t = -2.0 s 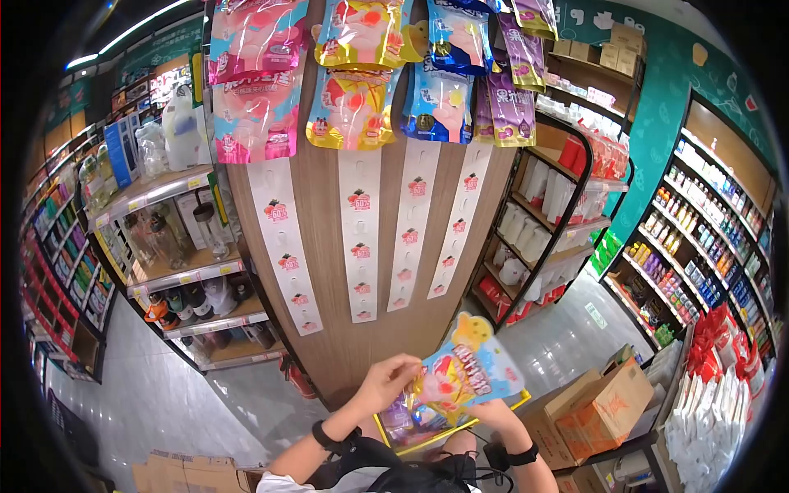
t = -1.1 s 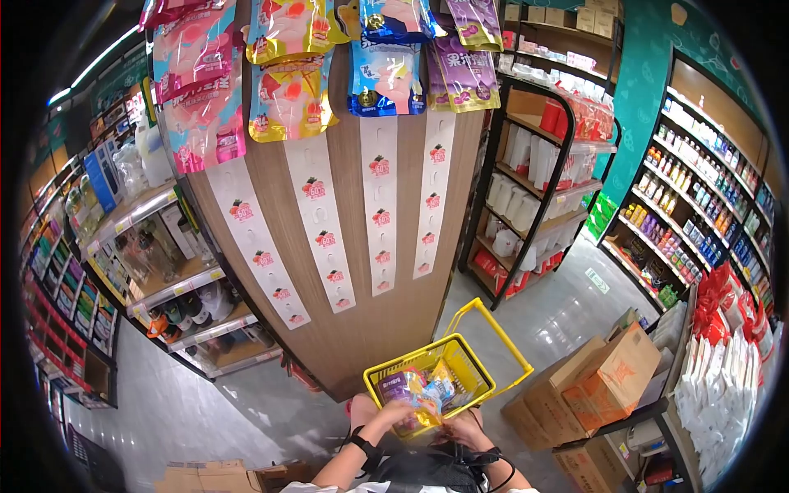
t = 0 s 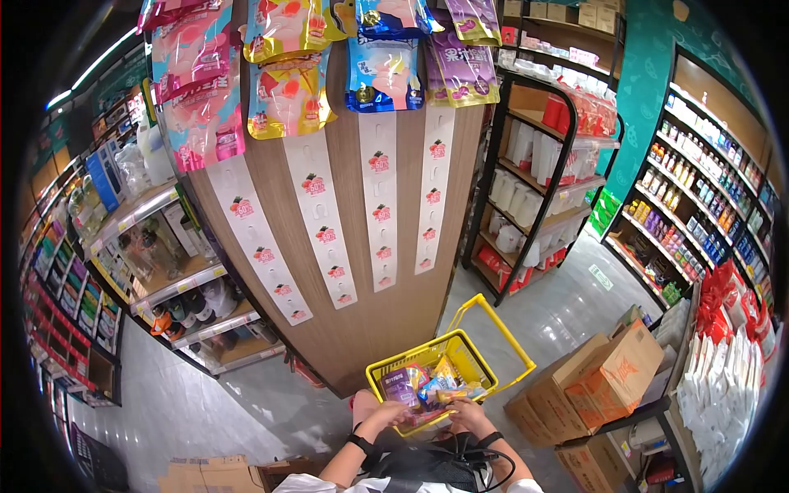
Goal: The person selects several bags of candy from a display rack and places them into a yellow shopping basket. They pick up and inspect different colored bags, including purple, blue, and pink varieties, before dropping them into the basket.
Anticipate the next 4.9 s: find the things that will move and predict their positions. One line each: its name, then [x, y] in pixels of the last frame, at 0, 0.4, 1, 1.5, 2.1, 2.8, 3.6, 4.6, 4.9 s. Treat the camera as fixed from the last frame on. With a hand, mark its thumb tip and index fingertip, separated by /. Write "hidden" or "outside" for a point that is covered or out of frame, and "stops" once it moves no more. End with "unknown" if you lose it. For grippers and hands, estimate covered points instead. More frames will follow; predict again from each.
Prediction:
left hand: [407, 408]/[408, 411] [373, 397]/[372, 398] [384, 424]/[369, 411] stops
right hand: [457, 399]/[453, 399] [473, 426]/[477, 420] stops

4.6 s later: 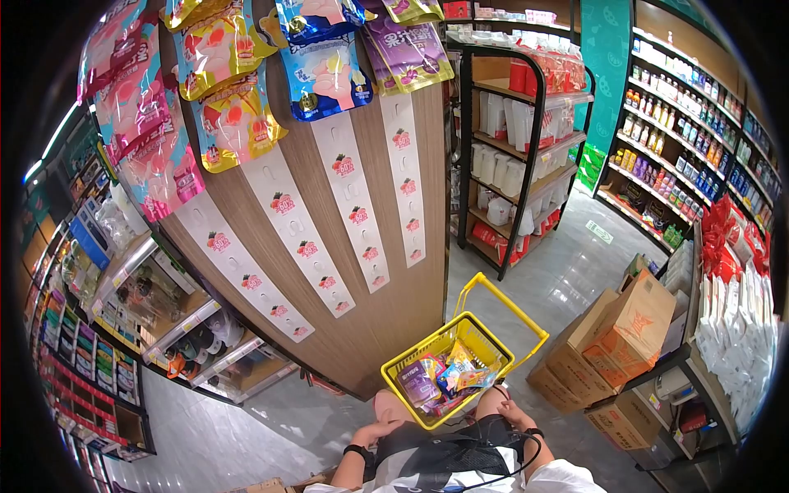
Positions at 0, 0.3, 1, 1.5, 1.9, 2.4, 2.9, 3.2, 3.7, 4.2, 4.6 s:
blue candy bag: [325, 79] [325, 79] [325, 79] [325, 79] [325, 79] [325, 79] [325, 79] [325, 79] [333, 73] [315, 56] [416, 227]
right hand: [496, 408]/[502, 403] [496, 408]/[502, 402] [496, 408]/[502, 404] [496, 408]/[502, 404] [496, 408]/[502, 403] [501, 406]/[503, 404] [494, 322]/[493, 317] [444, 237]/[438, 226] [364, 107]/[373, 96] [401, 170]/[396, 141] [479, 311]/[453, 305]

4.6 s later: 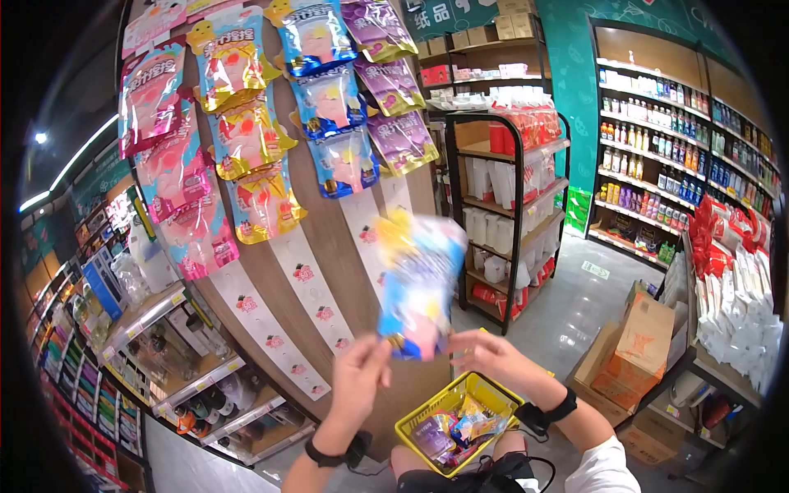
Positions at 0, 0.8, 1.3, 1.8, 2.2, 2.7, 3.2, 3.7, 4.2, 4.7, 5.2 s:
blue candy bag: [418, 286] [516, 412] [470, 418] [449, 443] [454, 442] [468, 441] [463, 434] stops
left hand: [383, 343]/[393, 346] [512, 435]/[506, 427] [476, 427]/[471, 429] [454, 451]/[450, 456] [451, 449]/[449, 457] [429, 454]/[427, 456] [425, 472]/[409, 469] [428, 471]/[411, 463] stops
right hand: [475, 346]/[453, 346] [520, 428]/[513, 427] [502, 429]/[499, 433] [474, 445]/[471, 449] [472, 447]/[471, 451] [474, 445]/[474, 436] [487, 443]/[489, 440] [507, 451]/[512, 446] stops

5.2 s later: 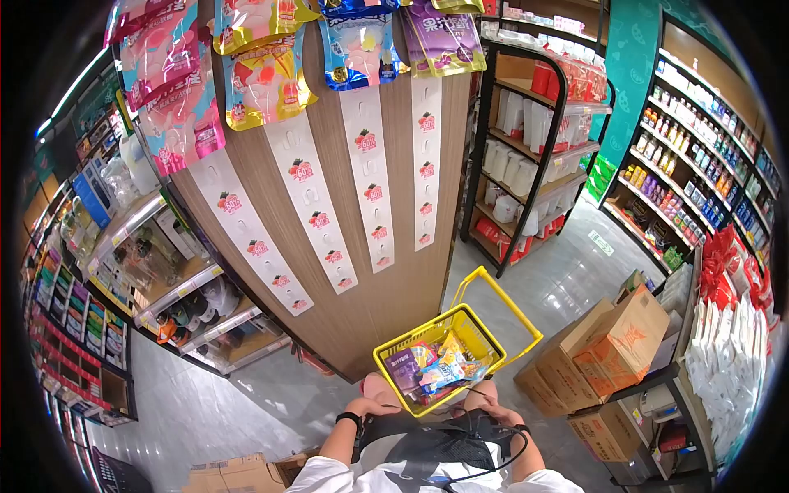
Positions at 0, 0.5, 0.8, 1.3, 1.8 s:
left hand: [398, 411]/[383, 394] [390, 412]/[386, 400] [358, 358]/[354, 349] [176, 199]/[185, 188] [148, 176]/[163, 171]
right hand: [479, 407]/[485, 400] [480, 405]/[481, 399] [476, 341]/[478, 333] [308, 221]/[300, 205] [196, 147]/[201, 139]

